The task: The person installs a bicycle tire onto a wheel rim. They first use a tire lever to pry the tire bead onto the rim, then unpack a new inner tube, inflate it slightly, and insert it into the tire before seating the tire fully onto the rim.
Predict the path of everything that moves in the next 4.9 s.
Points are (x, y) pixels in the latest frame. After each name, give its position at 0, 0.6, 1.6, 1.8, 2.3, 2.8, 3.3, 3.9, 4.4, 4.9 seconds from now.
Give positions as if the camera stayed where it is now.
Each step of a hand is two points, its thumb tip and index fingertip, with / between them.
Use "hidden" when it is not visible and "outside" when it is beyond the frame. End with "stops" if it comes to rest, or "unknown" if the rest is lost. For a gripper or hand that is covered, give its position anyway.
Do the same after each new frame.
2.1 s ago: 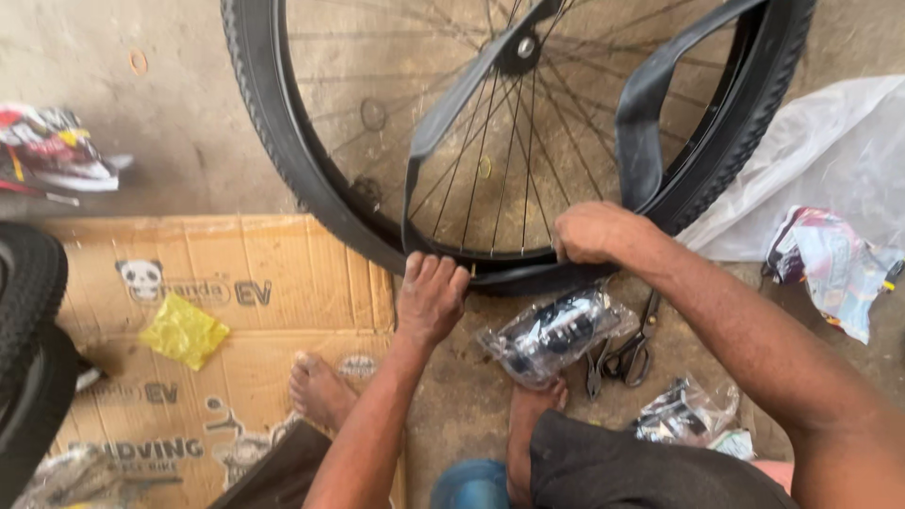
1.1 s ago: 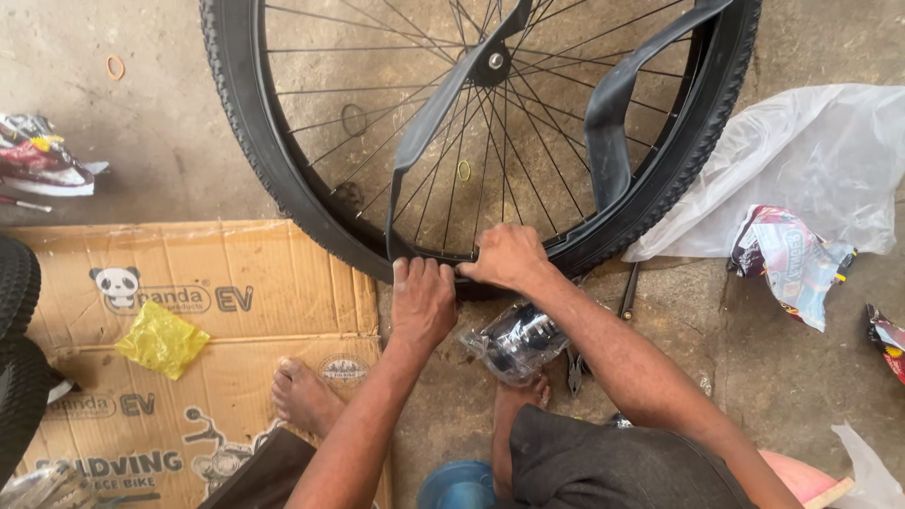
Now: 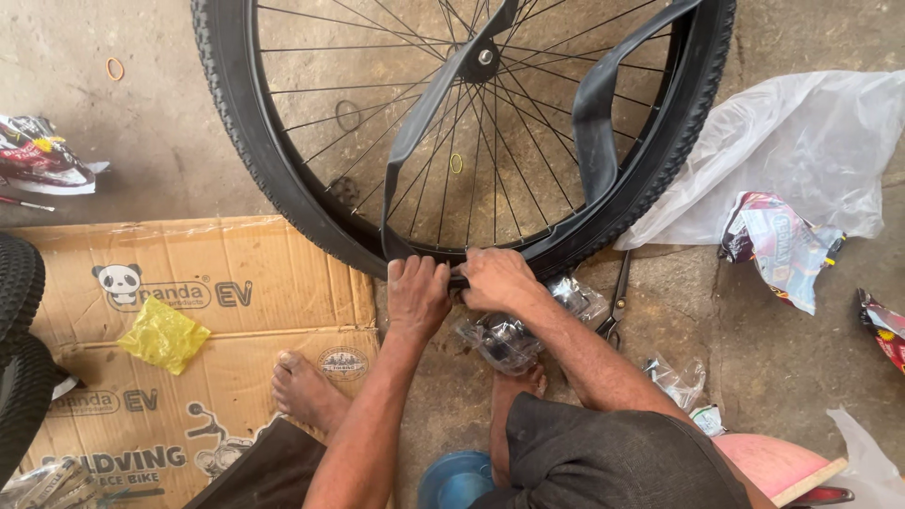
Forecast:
bicycle wheel with black tire: (479, 59) (475, 63) (474, 61) (475, 66) (478, 75) (477, 71) (486, 86) (491, 107) (481, 101) (473, 79)
gray rubber inner tube: (593, 116) (591, 121) (591, 119) (593, 121) (594, 131) (593, 132) (601, 142) (607, 155) (601, 150) (594, 139)
left hand: (441, 278)/(441, 274) (438, 281)/(441, 275) (435, 279)/(437, 270) (436, 288)/(436, 268) (440, 282)/(437, 272) (438, 280)/(437, 269) (439, 289)/(438, 281) (442, 304)/(436, 289) (437, 300)/(439, 285) (432, 286)/(431, 279)
right hand: (468, 295)/(466, 277) (473, 291)/(469, 275) (473, 288)/(477, 270) (470, 291)/(474, 275) (473, 304)/(459, 281) (470, 298)/(461, 278) (473, 314)/(461, 284) (473, 326)/(459, 293) (470, 323)/(455, 291) (467, 307)/(459, 293)

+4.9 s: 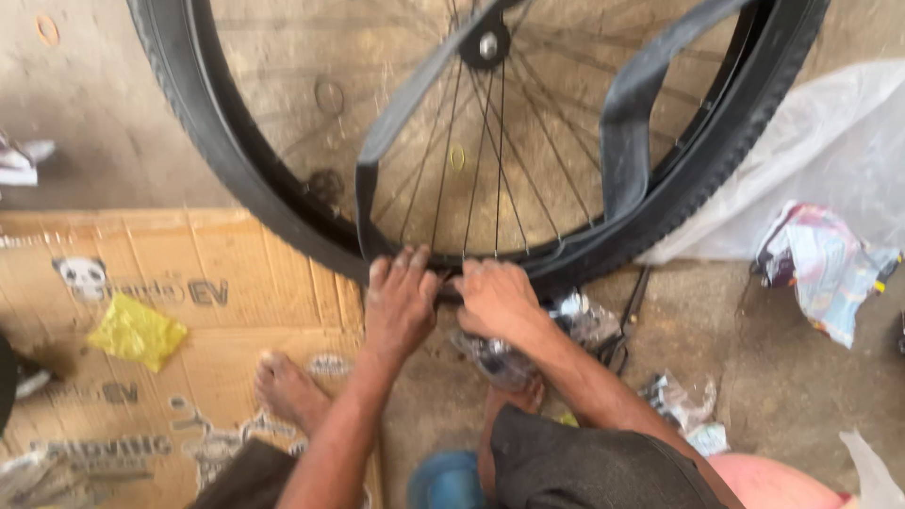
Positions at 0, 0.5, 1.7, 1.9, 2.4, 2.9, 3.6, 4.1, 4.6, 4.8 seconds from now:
bicycle wheel with black tire: (485, 42) (488, 33) (487, 42) (482, 41) (480, 51) (485, 62) (475, 55) (481, 61) stops
left hand: (428, 284)/(427, 277) (426, 290)/(429, 283) (432, 291)/(435, 290) (429, 295)/(433, 287) (428, 293)/(429, 298) (432, 296)/(434, 284) stops
right hand: (465, 306)/(458, 289) (475, 304)/(446, 269) (446, 272)/(470, 258) (448, 269)/(468, 253) (466, 318)/(456, 282) (470, 316)/(459, 286) (468, 315)/(459, 293) (467, 321)/(459, 302) (468, 326)/(453, 295) (455, 317)/(457, 294)

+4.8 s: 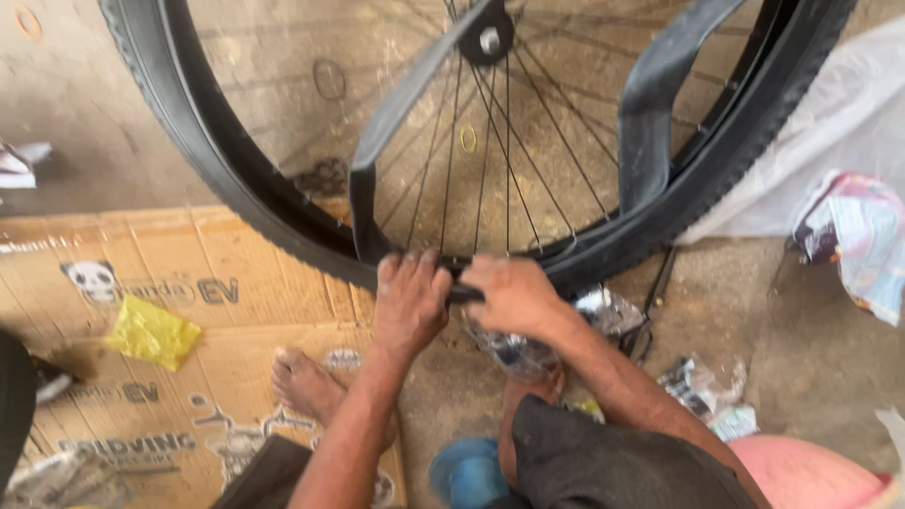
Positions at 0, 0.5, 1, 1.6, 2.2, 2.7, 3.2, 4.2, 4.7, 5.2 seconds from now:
bicycle wheel with black tire: (486, 37) (470, 16) (471, 23) (478, 14) (477, 6) (473, 6) outside stops
gray rubber inner tube: (645, 110) (635, 88) (642, 97) (661, 93) (661, 89) (658, 87) (657, 73) (656, 82) stops
left hand: (439, 287)/(441, 277) (436, 278)/(439, 273) (436, 276)/(437, 271) (440, 274)/(443, 264) (445, 262)/(448, 255) (450, 278)/(449, 242) (461, 221)/(461, 229) (431, 233)/(436, 210) stops
right hand: (468, 307)/(469, 283) (525, 248)/(543, 239) (563, 287)/(598, 252) (529, 190)/(542, 194) (495, 208)/(480, 192) (499, 223)/(482, 208) (503, 199)/(493, 196) (461, 212)/(463, 213) (471, 219)/(464, 214) (468, 220)/(470, 216)

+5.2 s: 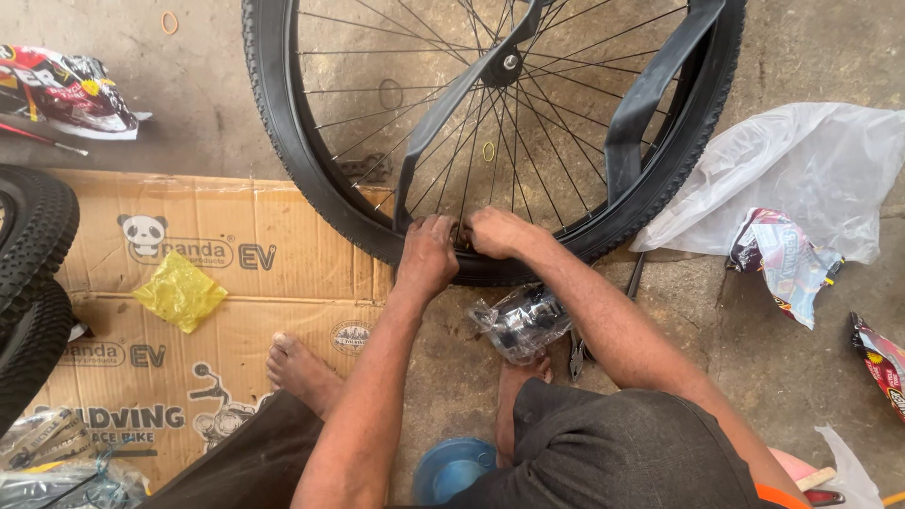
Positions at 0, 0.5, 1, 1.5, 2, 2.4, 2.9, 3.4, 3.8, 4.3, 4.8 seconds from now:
small metal valve nut: hidden hidden hidden hidden hidden (496, 212) (470, 219) hidden hidden hidden hidden
left hand: (445, 236)/(455, 221) (449, 241)/(449, 208) (456, 241)/(453, 208) (468, 238)/(449, 220) (463, 240)/(452, 225) (464, 240)/(456, 228) (446, 221)/(453, 211) stops
right hand: (472, 236)/(473, 235) (468, 235)/(475, 235) (458, 216)/(462, 212) (505, 185)/(494, 176) (497, 199)/(485, 197) (502, 212)/(496, 206) (473, 220)/(472, 216) (472, 230)/(469, 228) (473, 234)/(470, 228) (455, 228)/(459, 218) (455, 218)/(455, 209)

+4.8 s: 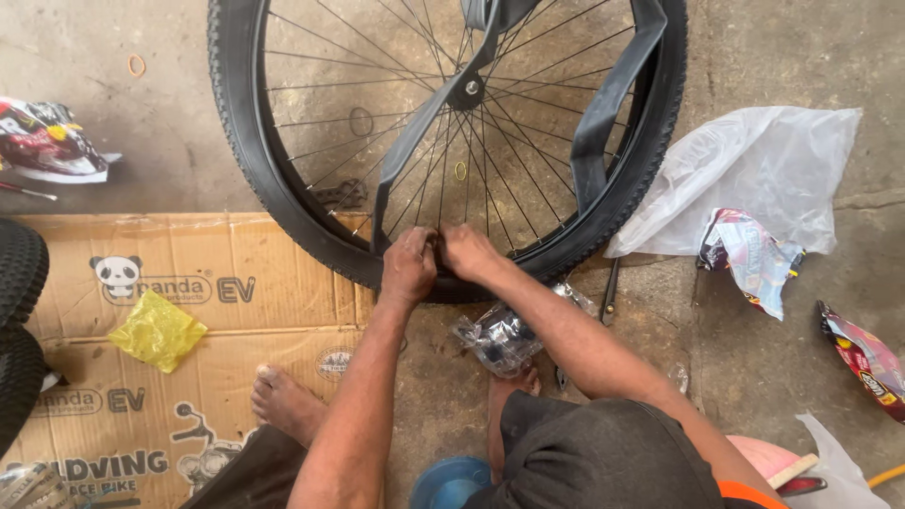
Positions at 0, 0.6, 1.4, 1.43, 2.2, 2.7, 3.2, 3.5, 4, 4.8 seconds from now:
bicycle wheel with black tire: (467, 91) (465, 89) (460, 92) (462, 93) (458, 100) (453, 92) (457, 92) (458, 96) (448, 97) (448, 102)
gray rubber inner tube: (590, 141) (590, 136) (619, 161) (617, 161) (565, 160) (570, 146) (582, 148) (598, 155) (582, 173) (577, 184)
left hand: (424, 241)/(432, 231) (433, 253)/(436, 245) (400, 283)/(392, 233) (417, 297)/(414, 239) (316, 245)/(320, 239) (390, 279)/(415, 243) (382, 285)/(408, 252) (298, 226)/(307, 203) (301, 236)/(289, 217) (317, 257)/(321, 251)
right hand: (433, 238)/(432, 229) (440, 255)/(447, 256) (506, 242)/(495, 245) (502, 244)/(490, 246) (451, 275)/(433, 267) (592, 98)/(590, 83) (435, 65)/(427, 15) (411, 257)/(401, 244) (428, 257)/(416, 246) (443, 259)/(423, 256)

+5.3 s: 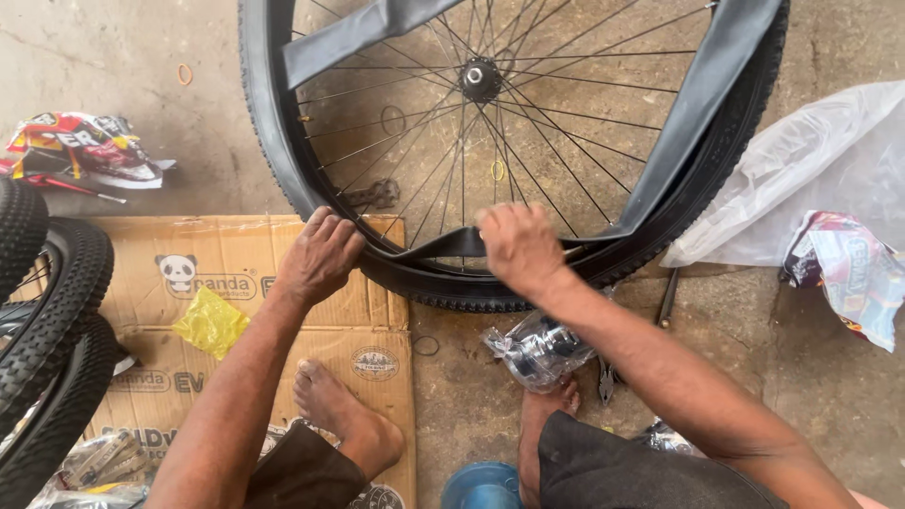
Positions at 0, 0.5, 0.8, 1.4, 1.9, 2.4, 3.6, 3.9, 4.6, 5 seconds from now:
gray rubber inner tube: (658, 177) (663, 162) (673, 144) (685, 153) (703, 146) (713, 132) (673, 116) (610, 106) (591, 113) (584, 114)
left hand: (355, 248)/(355, 238) (359, 246)/(363, 241) (383, 258)/(378, 248) (375, 264)/(387, 239) (398, 253)/(395, 250) (446, 286)/(444, 281) (413, 271)/(412, 260) (422, 299)/(425, 258) (383, 260)/(392, 243) (412, 293)/(419, 245)
right hand: (482, 230)/(488, 227) (476, 266)/(453, 272) (476, 278)/(455, 277) (497, 259)/(480, 257) (482, 276)/(464, 282) (494, 282)/(478, 275) (518, 290)/(483, 276) (468, 284)/(459, 271) (502, 278)/(486, 267) (446, 282)/(457, 268)

